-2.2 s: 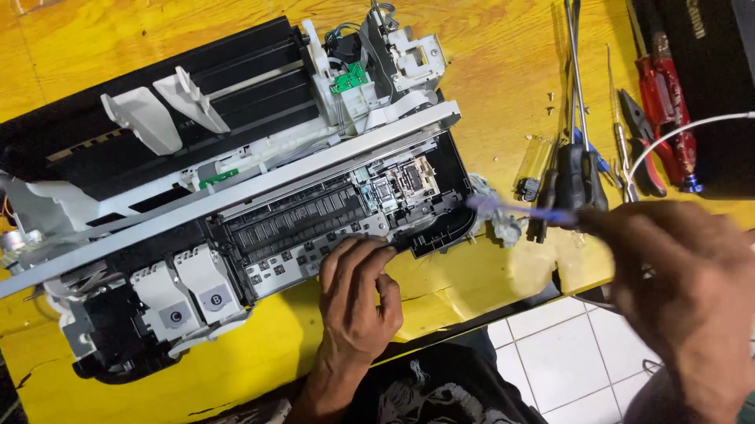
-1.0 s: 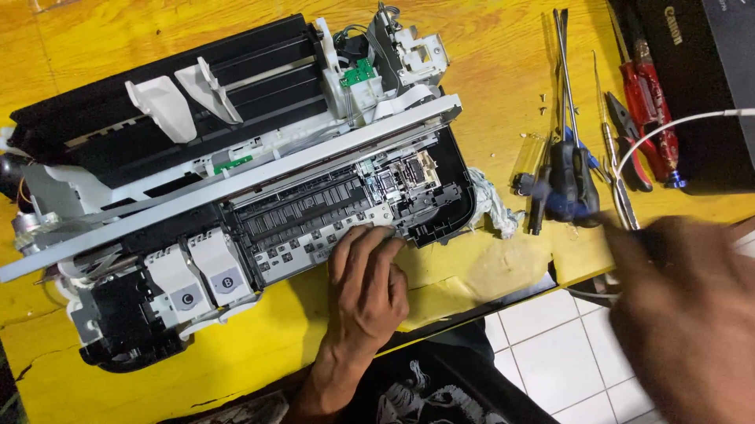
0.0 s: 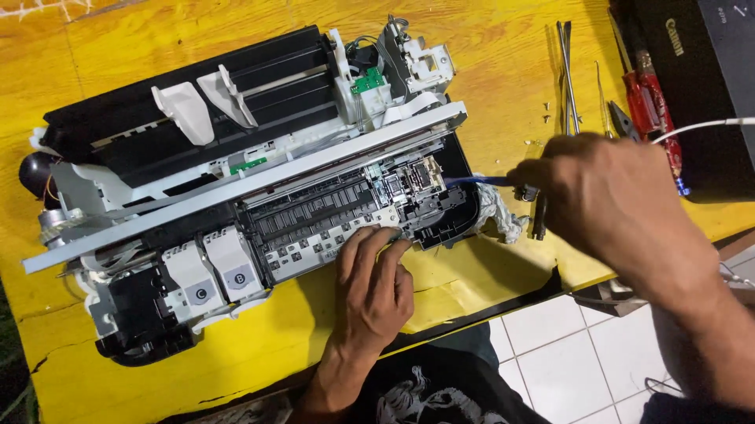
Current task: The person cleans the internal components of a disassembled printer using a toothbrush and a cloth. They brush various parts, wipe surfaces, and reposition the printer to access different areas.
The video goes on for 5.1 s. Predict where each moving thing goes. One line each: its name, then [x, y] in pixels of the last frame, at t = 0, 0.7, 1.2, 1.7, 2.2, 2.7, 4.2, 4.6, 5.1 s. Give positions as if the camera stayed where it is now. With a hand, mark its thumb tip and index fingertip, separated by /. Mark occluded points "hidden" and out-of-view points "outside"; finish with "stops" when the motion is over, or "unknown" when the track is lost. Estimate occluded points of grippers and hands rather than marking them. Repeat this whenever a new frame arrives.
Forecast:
blue toothbrush: [510, 181] [572, 122] [543, 166] [535, 167] [573, 128] [564, 150] [533, 155] [487, 252] [276, 279]
disassembled printer: [255, 188] [255, 188] [255, 188] [255, 188] [255, 188] [255, 188] [307, 168] [272, 179] [282, 176]
left hand: [391, 256]/[404, 242] [398, 257]/[406, 241] [394, 256]/[406, 240] [400, 253]/[408, 238] [401, 258]/[411, 240] [401, 263]/[409, 250] [120, 329]/[111, 288] [155, 328]/[130, 302] [169, 323]/[140, 297]
right hand: [581, 164]/[524, 179] [602, 136]/[583, 127] [553, 169]/[521, 164] [570, 181]/[534, 161] [637, 135]/[594, 119] [629, 171]/[599, 152] [500, 183]/[498, 205] [475, 254]/[466, 263] [320, 348]/[289, 285]

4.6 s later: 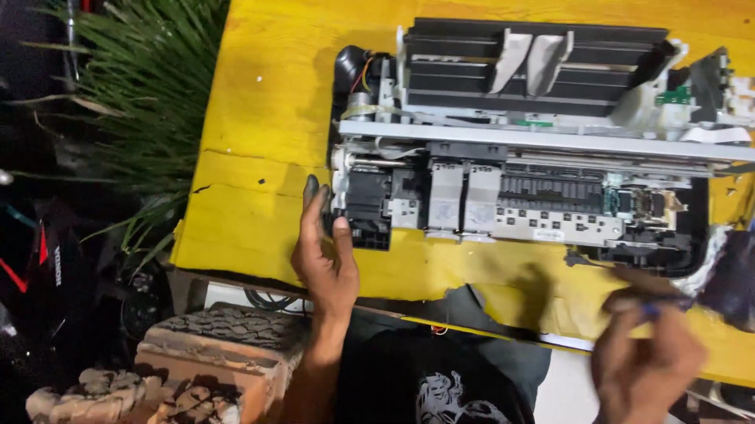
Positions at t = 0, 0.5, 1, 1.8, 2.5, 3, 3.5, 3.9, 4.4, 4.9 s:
blue toothbrush: [652, 306] [429, 232] [377, 230] [412, 248] [424, 281] [426, 297] [436, 299] [428, 330] [464, 339] [559, 300]
left hand: [338, 222]/[323, 192] [349, 223]/[334, 191] [314, 228]/[330, 193] [316, 229]/[326, 194] [311, 226]/[323, 194] [309, 227]/[323, 193] [309, 227]/[323, 195] [308, 224]/[322, 195] [361, 248]/[349, 233] [416, 228]/[402, 198]
right hand: [637, 302]/[618, 306] [435, 311]/[446, 243] [389, 291]/[384, 242] [421, 293]/[422, 249] [466, 347]/[433, 295] [452, 337]/[439, 300] [455, 335]/[442, 303] [450, 354]/[432, 324] [494, 369]/[477, 336] [566, 336]/[562, 309]

